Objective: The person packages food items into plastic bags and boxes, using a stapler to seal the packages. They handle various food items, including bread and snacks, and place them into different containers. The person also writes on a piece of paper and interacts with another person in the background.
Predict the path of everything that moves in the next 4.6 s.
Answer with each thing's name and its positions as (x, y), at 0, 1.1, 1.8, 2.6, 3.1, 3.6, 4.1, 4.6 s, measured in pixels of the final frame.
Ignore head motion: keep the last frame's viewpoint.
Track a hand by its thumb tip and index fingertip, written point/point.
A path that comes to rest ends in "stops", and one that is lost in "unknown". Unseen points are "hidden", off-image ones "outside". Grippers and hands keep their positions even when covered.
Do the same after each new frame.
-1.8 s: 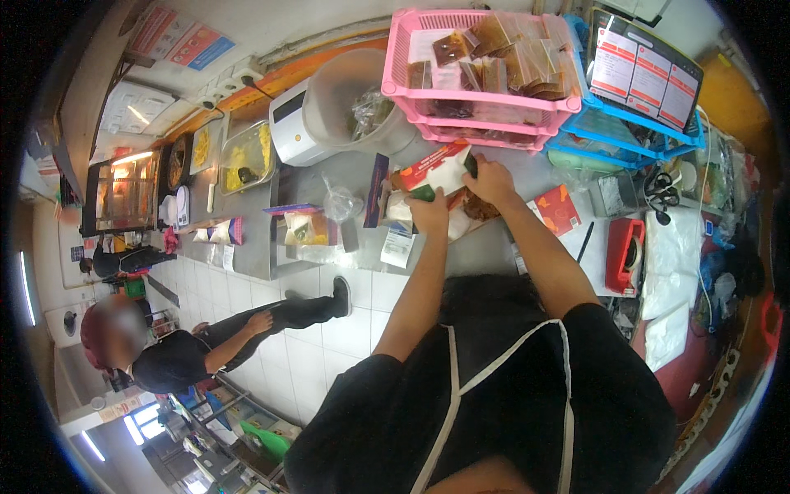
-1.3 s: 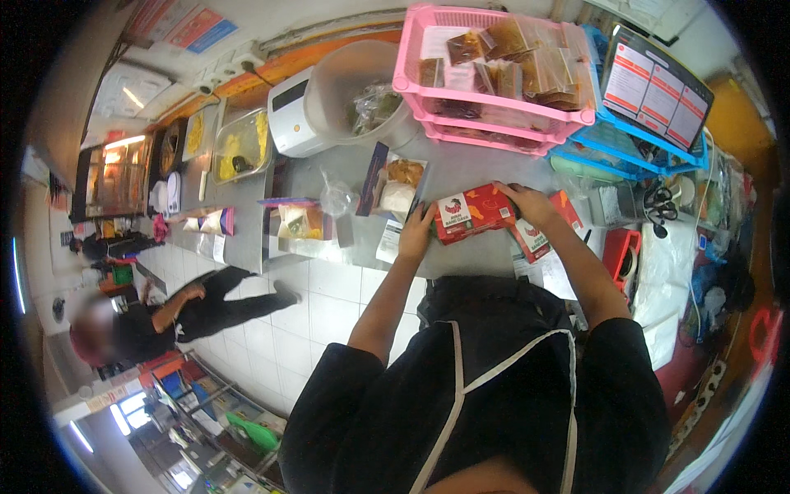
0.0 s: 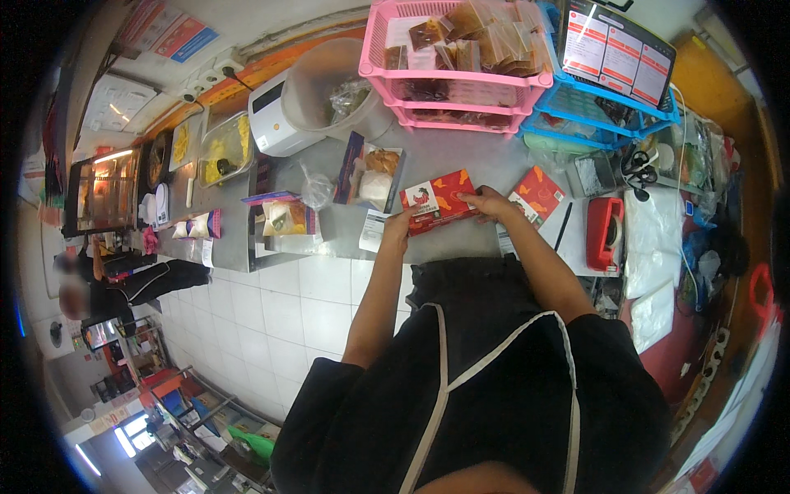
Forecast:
red takeaway meal box: (438, 201) (481, 185) (543, 190) (549, 197) (530, 190) stops
white paper receipt: (506, 242) (506, 242) (506, 242) (508, 247) (510, 250) (580, 232) (551, 193) (550, 196)
left hand: (417, 207)/(414, 205) (450, 199)/(453, 192) (516, 185)/(520, 187) (521, 193)/(532, 200) (519, 200)/(496, 192) (508, 212)/(492, 211) (533, 222)/(537, 196) (539, 220)/(537, 191)
right hand: (457, 194)/(472, 196) (534, 180)/(539, 178) (600, 278)/(595, 283) (560, 214)/(576, 213) (515, 252)/(532, 242) (570, 246)/(576, 248) (611, 257)/(617, 256) (603, 280)/(602, 284)

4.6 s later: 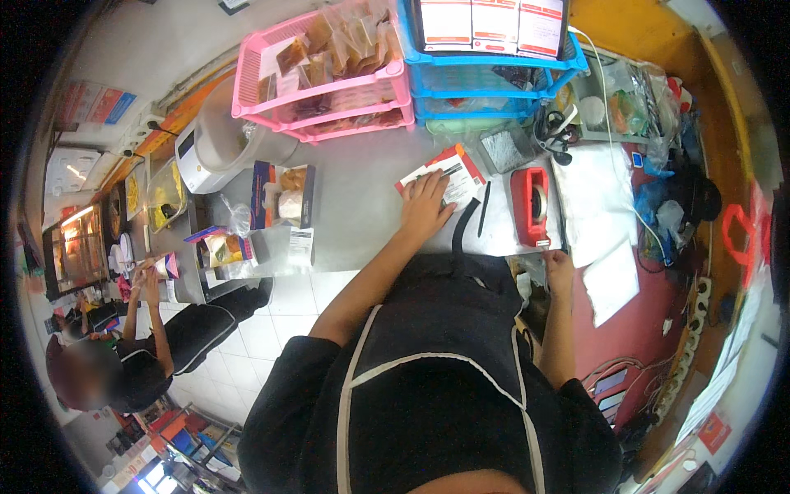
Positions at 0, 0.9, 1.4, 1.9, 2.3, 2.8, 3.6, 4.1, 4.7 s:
red takeaway meal box: (441, 175) (436, 179) (431, 182) (414, 183) (413, 192) (440, 193) stops
clear plastic carrier bag: hidden hidden hidden (606, 279) (609, 279) (598, 306) (350, 275) (343, 293) (328, 273)
left hand: (455, 206)/(447, 177) (446, 206)/(440, 179) (434, 200)/(424, 170) (403, 184)/(397, 182) (397, 194)/(384, 189) (560, 276)/(566, 274) (316, 276)/(329, 265) (342, 294)/(339, 281) (287, 275)/(288, 281)
right hand: (548, 253)/(549, 257) (465, 168)/(474, 186) (604, 233)/(607, 224) (594, 293)/(600, 292) (607, 294)/(606, 296) (607, 302)/(596, 306) (393, 275)/(387, 266) (334, 305)/(342, 294) (359, 272)/(354, 245)

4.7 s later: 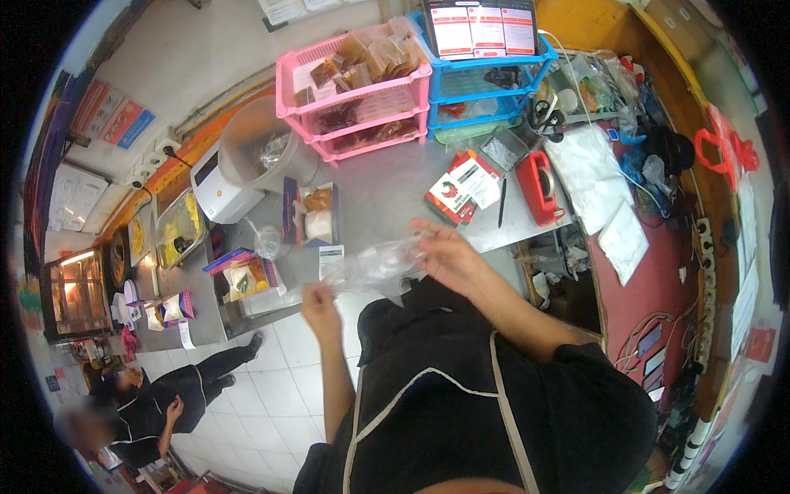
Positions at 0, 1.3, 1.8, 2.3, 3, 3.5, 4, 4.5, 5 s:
red takeaway meal box: (463, 185) (439, 185) (389, 178) stops
red takeaway meal box: (465, 212) (465, 212) (461, 194) (460, 195) (415, 223) (428, 218) (425, 212) (445, 223) (453, 214)
clear plastic carrier bag: (377, 267) (358, 279) (386, 242) (407, 228) (410, 224) (426, 223) (426, 215) (445, 223) (459, 209)
left hand: (326, 285)/(327, 292) (371, 310)/(369, 312) (377, 275)/(358, 255) (393, 250)/(379, 225) (379, 251)/(370, 216) (391, 250)/(389, 210) (389, 224)/(391, 192) (412, 215)/(419, 217) (405, 215)/(409, 212)
right hand: (416, 247)/(406, 225) (453, 204)/(426, 172) (459, 213)/(427, 175) (466, 220)/(464, 175) (431, 250)/(423, 190) (445, 249)/(444, 199) (439, 244)/(442, 193) (449, 235)/(461, 199) (455, 210)/(468, 195)

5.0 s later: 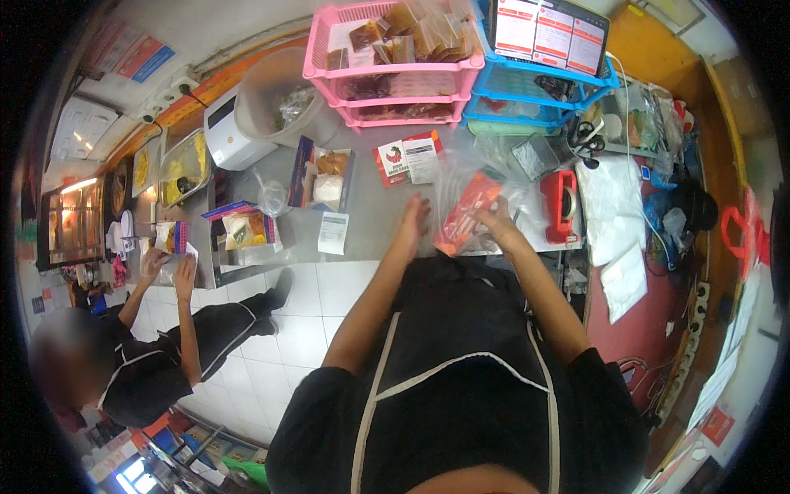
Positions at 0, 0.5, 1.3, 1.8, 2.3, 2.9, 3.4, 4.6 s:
red takeaway meal box: (409, 158) (409, 158) (409, 158) (409, 158) (409, 158) (409, 158) (409, 159) (447, 230)
red takeaway meal box: (468, 214) (478, 214) (470, 222) (456, 226) (460, 226) (451, 232) (431, 238) (431, 238)
white paper receipt: (421, 161) (421, 161) (421, 161) (421, 161) (421, 161) (421, 161) (421, 170) (466, 228)
clear plastic carrier bag: (475, 207) (480, 204) (474, 215) (443, 221) (461, 222) (447, 232) (454, 235) (438, 232)
left hand: (419, 198)/(424, 195) (438, 214)/(440, 218) (444, 188)/(452, 196) (383, 188)/(398, 192) (429, 214)/(442, 208) (389, 237)/(390, 213) (423, 261)/(414, 232) (403, 238)/(400, 201)
right hand: (472, 211)/(488, 195) (473, 221)/(499, 194) (457, 239)/(465, 193) (442, 252)/(459, 206) (437, 245)/(456, 199) (484, 251)/(463, 224) (425, 173)/(402, 141) (464, 254)/(461, 199)

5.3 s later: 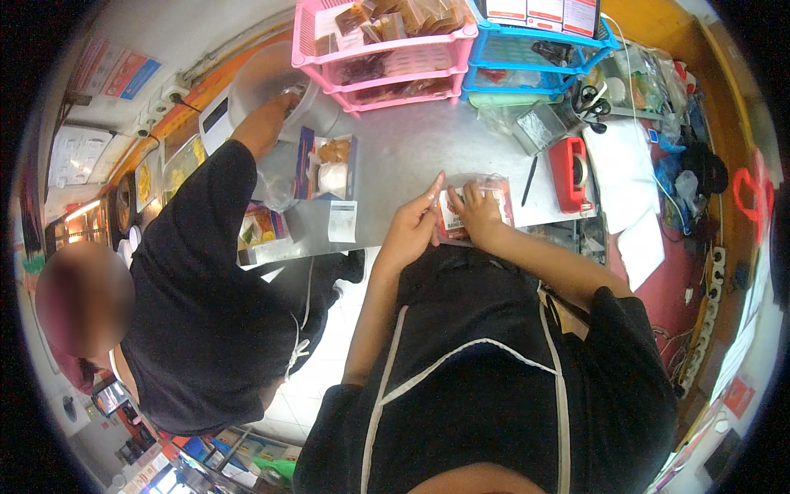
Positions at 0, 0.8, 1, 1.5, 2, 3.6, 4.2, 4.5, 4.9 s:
red takeaway meal box: (475, 207) (485, 184) stops
white paper receipt: (489, 205) (499, 185) stops
clear plastic carrier bag: (474, 205) (485, 171) stops
crumpled clear plastic wrapping: hidden hidden hidden hidden hidden hidden (319, 479) (333, 470) (341, 479)
left hand: (435, 212)/(439, 176) (433, 202)/(432, 173) (423, 190)/(410, 169) (435, 185)/(417, 183) (415, 388)/(404, 384) (359, 450)/(375, 450) (367, 456)/(380, 460) unknown
right hand: (471, 225)/(453, 185) (543, 157)/(547, 139) (644, 114)/(638, 108) (506, 196)/(492, 176) (409, 372)/(392, 369) (340, 455)/(337, 450) (330, 493)/outside outside (342, 485)/(341, 485)

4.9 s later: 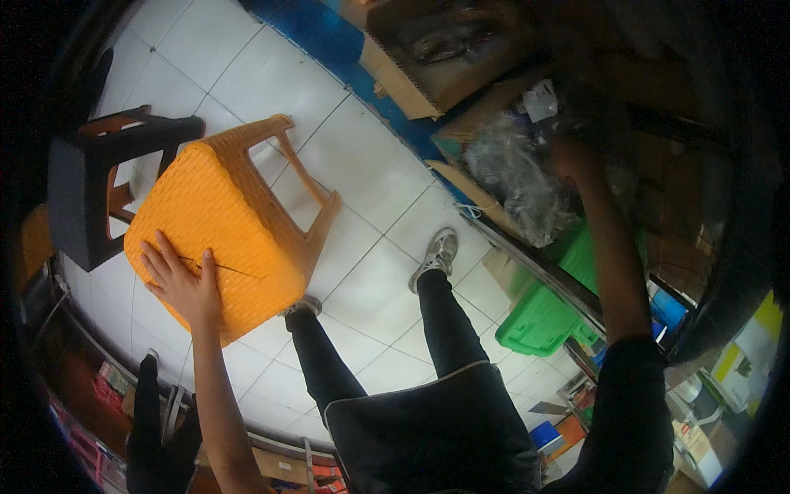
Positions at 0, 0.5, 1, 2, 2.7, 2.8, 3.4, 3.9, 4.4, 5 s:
green plastic packet: (514, 147) (546, 161) (582, 180) hidden hidden hidden hidden hidden hidden hidden
right hand: (555, 148)/(560, 150) (478, 146)/(488, 145) (586, 193)/(583, 181) unknown

